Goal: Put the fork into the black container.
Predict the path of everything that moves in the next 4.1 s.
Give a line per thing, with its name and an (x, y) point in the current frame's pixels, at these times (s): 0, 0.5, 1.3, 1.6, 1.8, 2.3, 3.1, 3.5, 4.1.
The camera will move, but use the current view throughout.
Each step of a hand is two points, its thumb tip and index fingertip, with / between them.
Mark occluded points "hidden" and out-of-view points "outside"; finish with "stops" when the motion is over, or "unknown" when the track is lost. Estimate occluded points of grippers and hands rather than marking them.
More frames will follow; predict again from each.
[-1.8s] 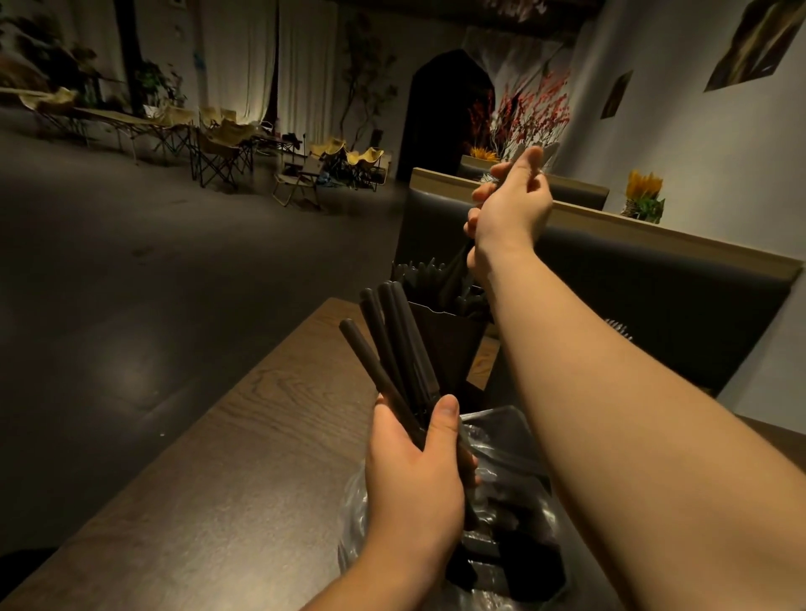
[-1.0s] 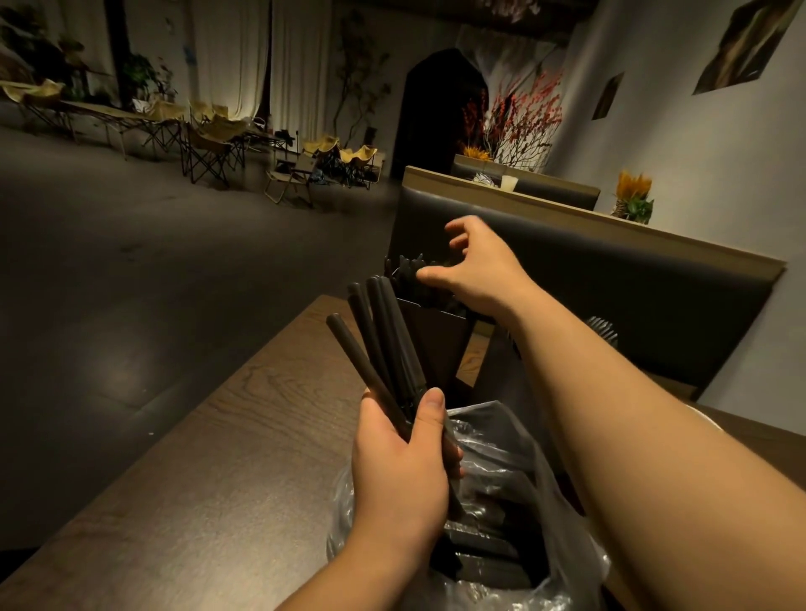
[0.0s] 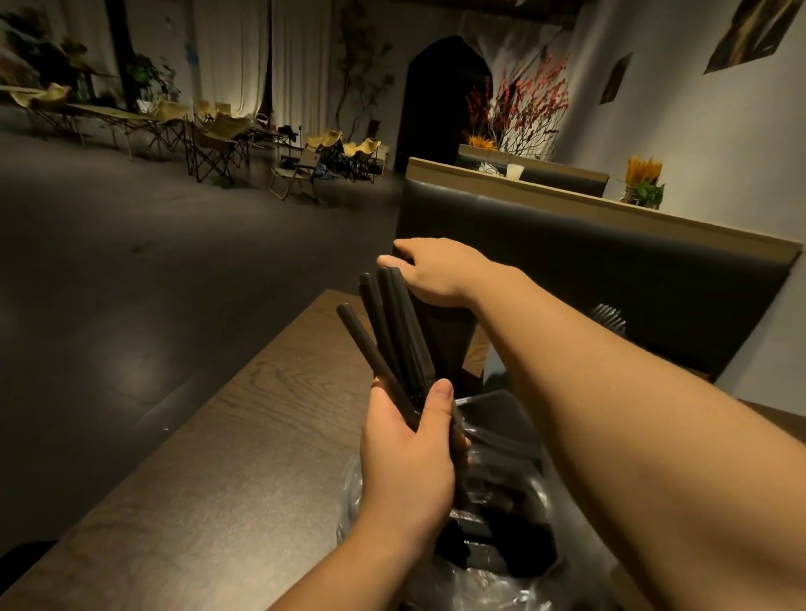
bundle of black plastic cutlery: (412, 378) (481, 402) (476, 410) (479, 417) (489, 418) (461, 404) (444, 387) (489, 439) (537, 411)
black plastic knife: hidden hidden hidden hidden (531, 378) (558, 274) (486, 274) hidden hidden
left hand: (442, 374)/(433, 373) (519, 427)/(520, 399) (506, 422)/(517, 407) (506, 429)/(509, 427) (517, 438)/(521, 433) (485, 415)/(486, 407) (471, 399)/(480, 394) (530, 464)/(506, 363) (503, 406)/(547, 405)
right hand: (380, 262)/(398, 240) (495, 334)/(483, 347) (512, 358)/(501, 342) (527, 332)/(500, 360) (537, 333)/(519, 349) (653, 164)/(635, 173) (491, 291)/(470, 228) (491, 376)/(479, 369) (473, 460)/(501, 482)

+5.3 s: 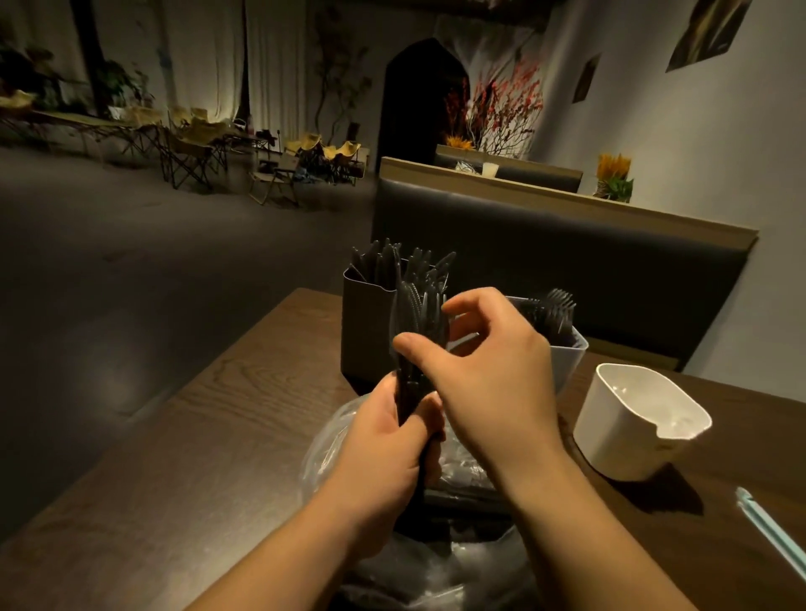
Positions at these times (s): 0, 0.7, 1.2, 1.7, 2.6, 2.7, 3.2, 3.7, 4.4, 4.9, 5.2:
bundle of black plastic cutlery: (416, 384) (409, 382) (416, 385) (414, 391) (429, 400) (427, 395) (418, 387) (427, 388) (427, 381) (434, 390) (437, 405)
few black plastic forks: hidden (459, 356) (441, 360) (485, 356) (589, 310) (578, 307) hidden hidden hidden hidden hidden
left hand: (445, 393)/(448, 392) (440, 385)/(446, 372) (439, 387)/(450, 375) (437, 387)/(462, 383) (436, 397)/(466, 393) (440, 394)/(467, 397) (438, 390)/(451, 364) (442, 392)/(452, 354) (433, 383)/(458, 400) (461, 398)/(453, 411) (494, 422)/(466, 448)
right hand: (396, 330)/(438, 302) (479, 315)/(468, 289) (447, 326)/(451, 316) (508, 302)/(499, 279) (613, 279)/(630, 230) (587, 287)/(583, 250) (491, 298)/(485, 298) (447, 334)/(446, 321) (449, 330)/(442, 297) (434, 322)/(422, 323) (407, 323)/(421, 309)

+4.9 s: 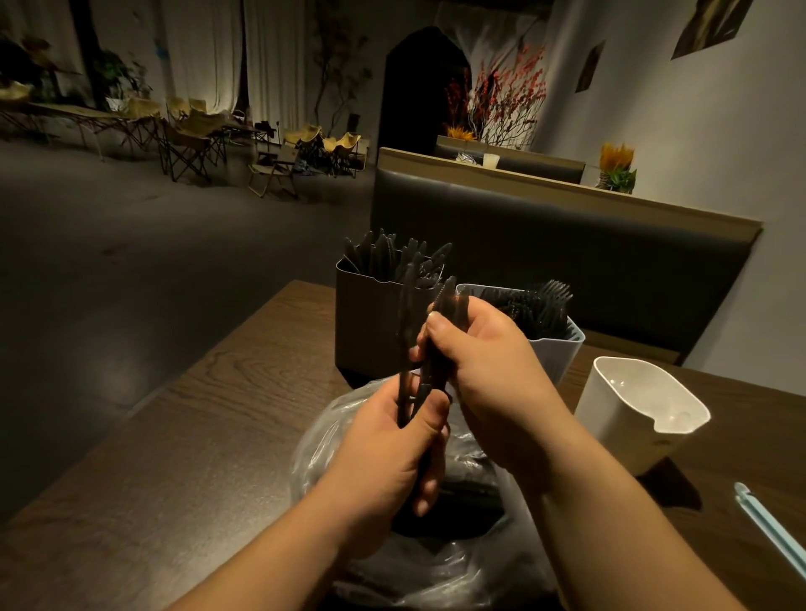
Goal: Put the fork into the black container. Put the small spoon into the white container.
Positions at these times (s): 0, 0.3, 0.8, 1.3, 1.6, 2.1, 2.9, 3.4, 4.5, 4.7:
bundle of black plastic cutlery: (426, 384) (427, 399) (443, 381) (423, 354) (399, 329) (423, 207) (386, 255) hidden hidden hidden
clear plastic bag: (438, 510) (438, 510) (438, 510) (438, 510) (438, 510) (438, 510) (438, 510) (438, 510) (411, 484) (415, 486)
left hand: (452, 392)/(446, 405) (486, 416)/(458, 443) (469, 441)/(455, 454) (481, 438)/(423, 463) (443, 384)/(420, 402) (416, 369)/(403, 385) (406, 365)/(393, 381) (411, 416)/(427, 441) (382, 466)/(409, 448) (386, 460)/(409, 439)
right hand: (426, 314)/(414, 315) (397, 315)/(412, 301) (415, 299)/(426, 324) (420, 311)/(410, 315) (377, 265)/(386, 271) (414, 172)/(422, 173) (376, 249)/(387, 249) (452, 361)/(427, 368) (428, 472)/(419, 442) (442, 466)/(432, 464)

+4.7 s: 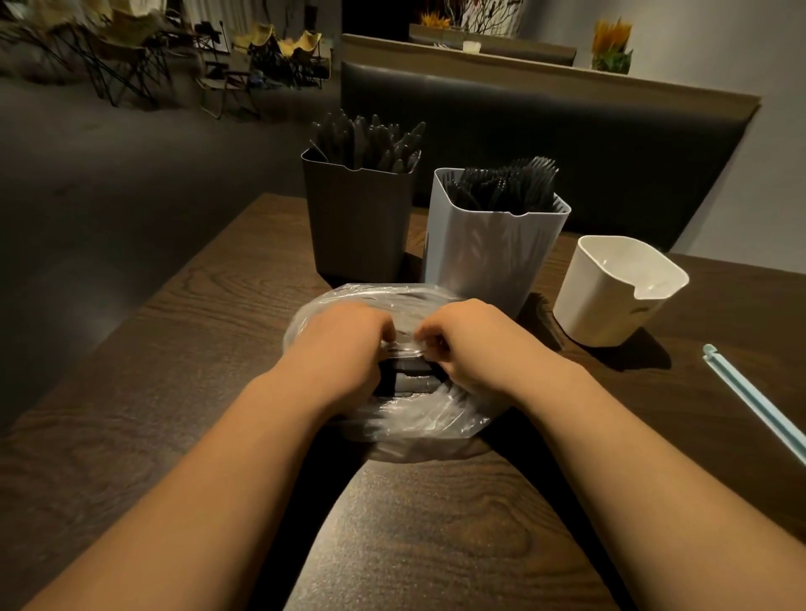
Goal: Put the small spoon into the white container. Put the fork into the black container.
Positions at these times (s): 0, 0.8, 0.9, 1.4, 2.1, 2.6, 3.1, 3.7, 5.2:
small clear plastic spoon: hidden (435, 292) (440, 286) (456, 290) (690, 210) (616, 264) hidden hidden hidden
clear plastic bag: (405, 372) (398, 345) (398, 344) (409, 348) (409, 348) (409, 348) (409, 348) (414, 360) (407, 355)
bunch of black plastic forks and knives: hidden hidden hidden hidden hidden hidden hidden (418, 382) (476, 286)
left hand: (375, 351)/(397, 331) (391, 310)/(427, 276) (414, 305)/(436, 277) (427, 315)/(466, 274) (549, 293)/(583, 271) (496, 272)/(527, 260) (378, 346)/(394, 337) (393, 395)/(403, 363) (388, 384)/(413, 360)
right hand: (430, 351)/(420, 352) (450, 270)/(455, 242) (449, 268)/(463, 240) (466, 263)/(469, 245) (753, 160)/(752, 144) (612, 269)/(612, 261) (593, 217)/(588, 205) (445, 401)/(434, 357) (463, 311)/(451, 308)

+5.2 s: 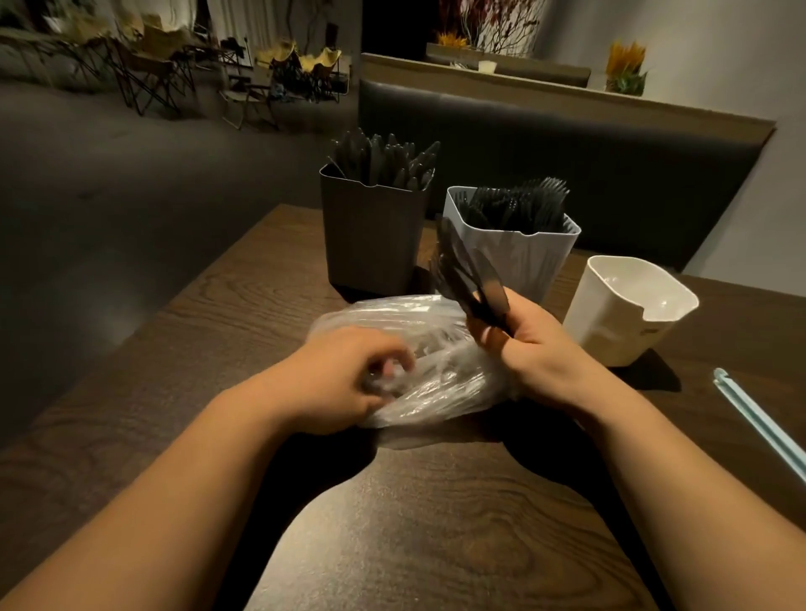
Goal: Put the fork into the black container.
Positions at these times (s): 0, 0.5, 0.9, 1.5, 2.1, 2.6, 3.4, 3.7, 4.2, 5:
clear plastic bag: (416, 368) (434, 370) (425, 389) (410, 360) stops
bunch of black plastic forks and knives: (485, 302) (596, 192) (540, 284) (479, 292) (422, 309) (387, 300) (404, 307) (409, 309) (404, 313) (408, 326)
few black plastic knives: hidden hidden hidden hidden hidden (465, 304) (455, 311) (458, 308) (480, 314) (472, 337)
left hand: (395, 395)/(420, 373) (418, 422)/(442, 383) (413, 420)/(439, 379) (479, 304)/(475, 275) (425, 304)/(459, 305) (392, 277)/(411, 284) (422, 293)/(435, 298) (431, 300)/(442, 296) (426, 303)/(441, 302) (420, 296)/(437, 309)
right hand: (471, 326)/(460, 323) (534, 228)/(521, 225) (499, 298)/(516, 327) (443, 330)/(439, 314) (413, 332)/(409, 309) (448, 311)/(442, 297) (445, 295)/(435, 297) (452, 285)/(442, 272) (490, 267)/(472, 262) (456, 287)/(444, 280)

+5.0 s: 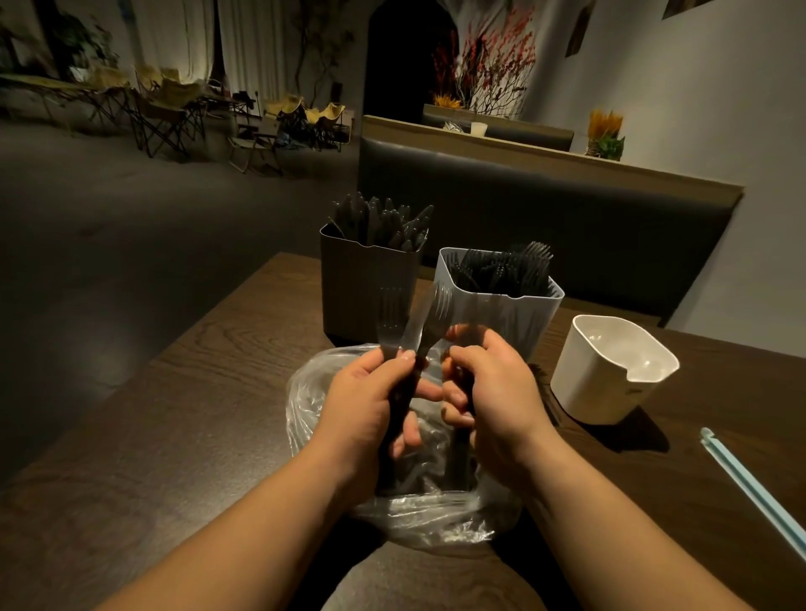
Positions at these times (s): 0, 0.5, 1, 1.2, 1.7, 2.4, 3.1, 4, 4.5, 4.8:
bunch of black plastic forks and knives: (399, 384) (410, 390) (416, 393) (416, 385) (368, 359) (340, 345) (353, 351) (380, 356) (399, 379) (405, 365)
few black plastic knives: (462, 397) (462, 393) (489, 369) (512, 334) (454, 288) (399, 252) (396, 198) hidden hidden hidden
left hand: (412, 355)/(428, 367) (446, 367)/(451, 367) (453, 391)/(464, 363) (445, 379)/(456, 389) (411, 351)/(410, 353) (374, 331)/(374, 320) (324, 317)/(380, 332) (388, 331)/(402, 347) (391, 331)/(432, 349) (407, 334)/(448, 365)
right hand: (446, 347)/(436, 340) (438, 350)/(430, 355) (471, 320)/(460, 339) (515, 286)/(489, 298) (465, 216)/(446, 232) (390, 196)/(378, 213) (383, 181)/(391, 149) (392, 283)/(389, 265) (409, 305)/(414, 287) (418, 290)/(418, 268)

